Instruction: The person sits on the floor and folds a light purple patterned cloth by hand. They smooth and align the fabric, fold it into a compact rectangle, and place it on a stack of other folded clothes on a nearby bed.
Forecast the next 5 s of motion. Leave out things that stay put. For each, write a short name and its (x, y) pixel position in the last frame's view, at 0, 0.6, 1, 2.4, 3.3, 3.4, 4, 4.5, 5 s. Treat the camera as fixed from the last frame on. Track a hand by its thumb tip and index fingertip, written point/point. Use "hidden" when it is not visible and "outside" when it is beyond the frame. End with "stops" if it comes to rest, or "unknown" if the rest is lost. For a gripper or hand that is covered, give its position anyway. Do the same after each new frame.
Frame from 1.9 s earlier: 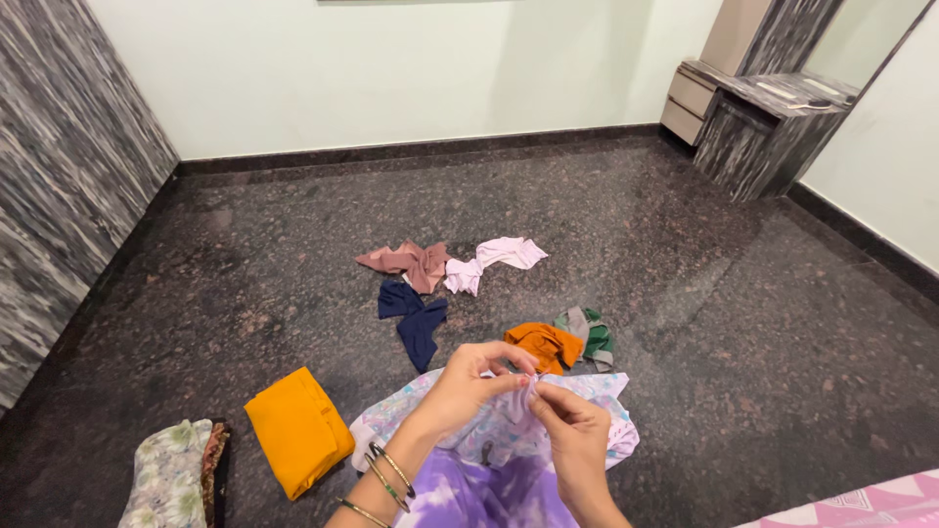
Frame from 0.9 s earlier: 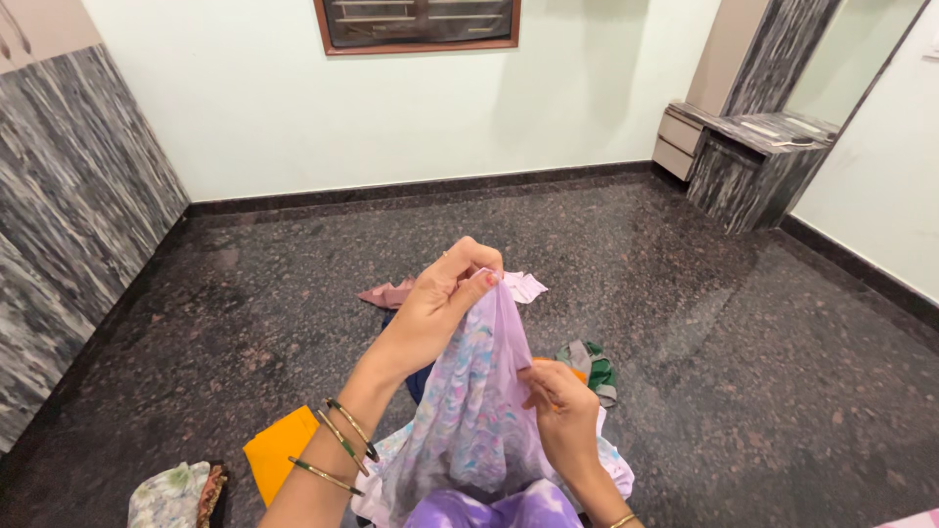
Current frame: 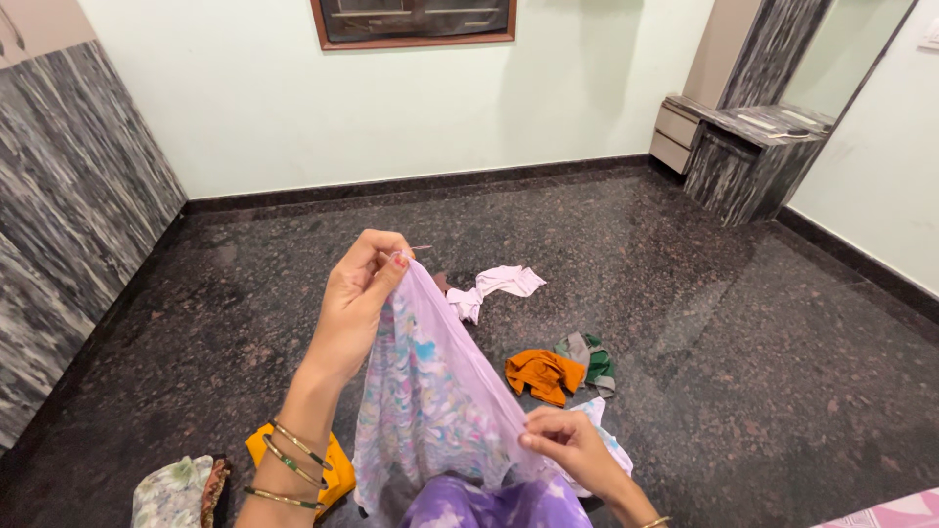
light purple patterned cloth: (433, 399) (425, 398) (425, 412) (391, 435) (484, 454) (474, 450) (367, 429) (425, 441) (391, 473)
left hand: (406, 257)/(409, 258) (384, 271)/(386, 269) (377, 287)/(378, 284) (231, 367)/(241, 359) (488, 448)/(491, 454) (474, 427)/(474, 428) (118, 340)/(138, 347) (203, 420)/(224, 420) (209, 448)/(222, 441)
right hand: (525, 443)/(524, 446) (524, 444)/(524, 436) (502, 460)/(496, 452) (541, 423)/(541, 418) (490, 433)/(490, 439) (482, 453)/(489, 435) (582, 450)/(576, 444) outside/(647, 518) (522, 498)/(534, 483)

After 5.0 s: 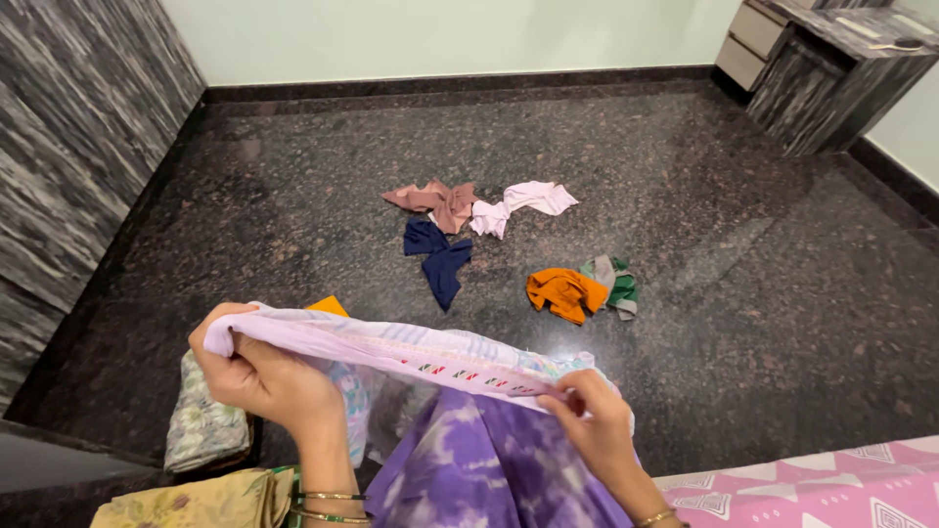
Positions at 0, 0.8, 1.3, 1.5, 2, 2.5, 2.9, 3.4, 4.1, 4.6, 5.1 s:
light purple patterned cloth: (418, 364) (410, 357) (408, 357) (404, 361) (404, 359) (408, 352) (411, 362) (434, 367) (419, 345) (449, 359) (418, 362)
left hand: (239, 321)/(251, 316) (241, 329)/(256, 327) (234, 327)/(251, 326) (232, 325)/(247, 321) (234, 319)/(244, 317) (237, 310)/(251, 306) (221, 321)/(230, 313) (508, 349)/(522, 349) (274, 304)/(288, 306) (262, 283)/(283, 287) (263, 292)/(279, 295)
right hand: (542, 400)/(556, 388) (577, 358)/(574, 347) (611, 354)/(603, 342) (558, 418)/(561, 404) (581, 394)/(586, 388) (608, 357)/(607, 335) (630, 374)/(625, 388) (509, 340)/(503, 346) (609, 367)/(606, 347) (671, 450)/(649, 423) (526, 404)/(532, 381)

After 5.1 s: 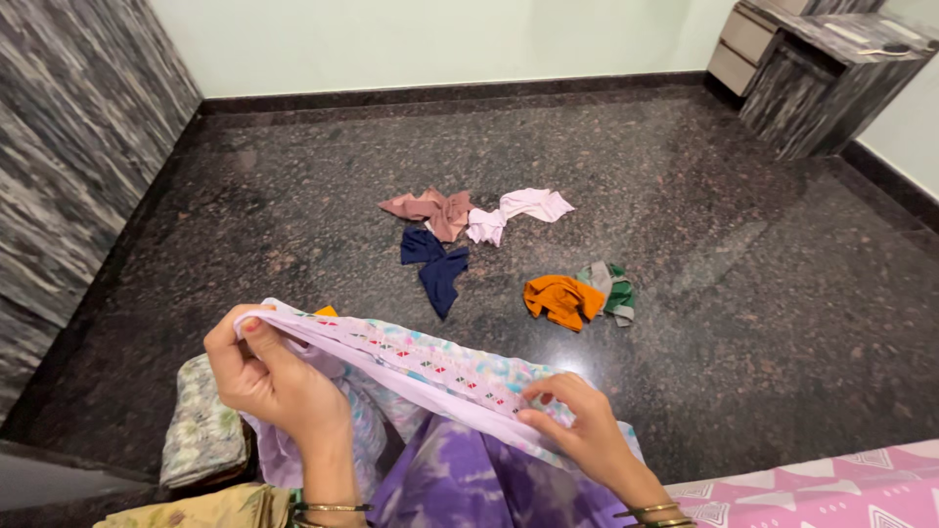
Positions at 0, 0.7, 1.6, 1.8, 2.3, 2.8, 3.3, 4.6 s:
light purple patterned cloth: (411, 381) (409, 380) (415, 379) (417, 374) (460, 385) (448, 385) (479, 336) (409, 371)
left hand: (249, 316)/(266, 318) (246, 322)/(268, 329) (268, 321)/(279, 320) (286, 317)/(294, 317) (445, 341)/(443, 314) (536, 347)/(541, 357) (274, 269)/(282, 270) (278, 321)/(291, 316)
right hand: (523, 419)/(528, 396) (558, 409)/(541, 399) (610, 389)/(611, 386) (615, 383)/(616, 372) (584, 373)/(586, 388) (556, 386)/(566, 363) (711, 288)/(711, 295) (553, 396)/(544, 386)

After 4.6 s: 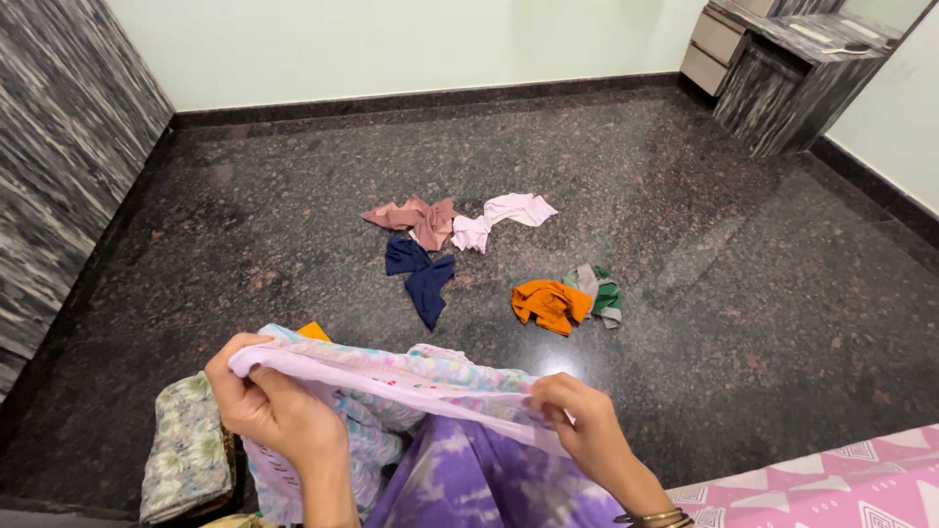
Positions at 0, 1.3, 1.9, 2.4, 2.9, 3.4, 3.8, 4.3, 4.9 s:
light purple patterned cloth: (393, 396) (386, 397) (414, 410) (430, 389) (467, 352) (401, 389) (366, 393) (379, 385) (377, 393)
left hand: (252, 354)/(266, 347) (238, 352)/(253, 342) (515, 407)/(532, 401) (290, 326)/(302, 322) (233, 350)/(259, 358) (240, 345)/(262, 351) (236, 347)/(251, 347) (246, 348)/(262, 346) (230, 357)/(245, 351)
right hand: (544, 411)/(534, 401) (561, 398)/(563, 391) (512, 388)/(506, 396) (559, 493)/(548, 465) (700, 378)/(698, 375) (556, 451)/(559, 432) (514, 383)/(509, 367) (493, 414)/(501, 399) (547, 389)/(551, 389)

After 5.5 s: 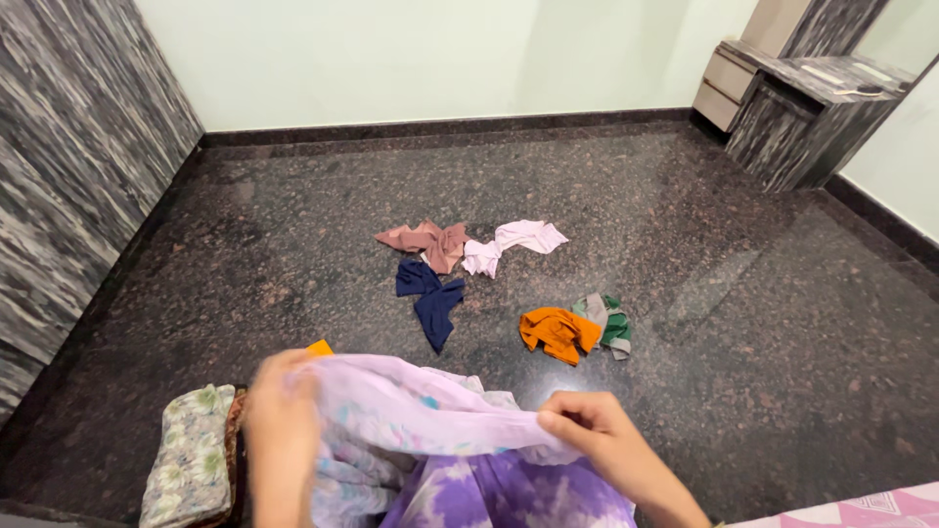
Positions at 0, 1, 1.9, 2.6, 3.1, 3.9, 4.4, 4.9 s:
light purple patterned cloth: (403, 418) (445, 404) (403, 427) (473, 381) (447, 402) (435, 410) (429, 406) (422, 411)
left hand: (313, 366)/(317, 353) (356, 339)/(370, 331) (178, 387)/(205, 372) (259, 367)/(269, 358) (328, 351)/(344, 345) (300, 359)/(315, 353) (295, 358)/(311, 353) (282, 361)/(298, 356)
right hand: (542, 418)/(548, 433) (551, 473)/(549, 457) (575, 524)/(545, 500) (742, 381)/(735, 383) (609, 478)/(599, 467) (543, 470)/(552, 456) (555, 444)/(554, 435) (562, 458)/(565, 449)

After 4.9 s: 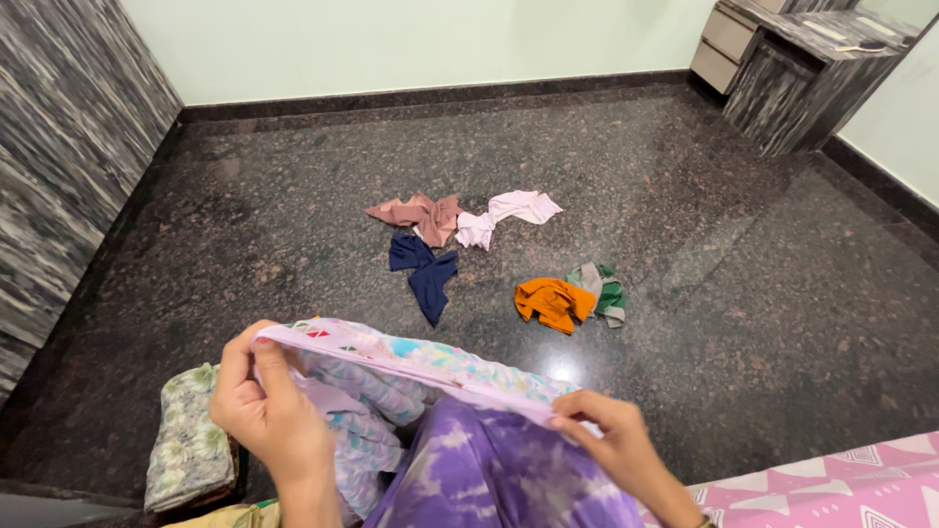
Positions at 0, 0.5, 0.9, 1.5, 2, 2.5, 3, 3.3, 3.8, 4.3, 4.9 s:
light purple patterned cloth: (414, 381) (404, 388) (404, 388) (463, 396) (437, 367) (456, 385) (445, 389) (453, 387) (446, 389) (442, 388) (431, 385)
left hand: (266, 334)/(282, 329) (253, 338)/(266, 331) (239, 336)/(247, 327) (469, 361)/(485, 368) (227, 349)/(253, 350) (290, 337)/(311, 334) (286, 343)/(309, 337) (302, 339)/(324, 332) (283, 333)/(307, 331) (273, 334)/(297, 333) (260, 340)/(281, 339)
right hand: (555, 424)/(558, 415) (585, 393)/(592, 390) (591, 389)/(584, 400) (496, 408)/(501, 396) (647, 330)/(628, 317) (642, 482)/(624, 469) (508, 428)/(530, 412) (481, 410)/(487, 391) (533, 434)/(530, 420) (534, 449)/(524, 430) (532, 429)/(538, 421)

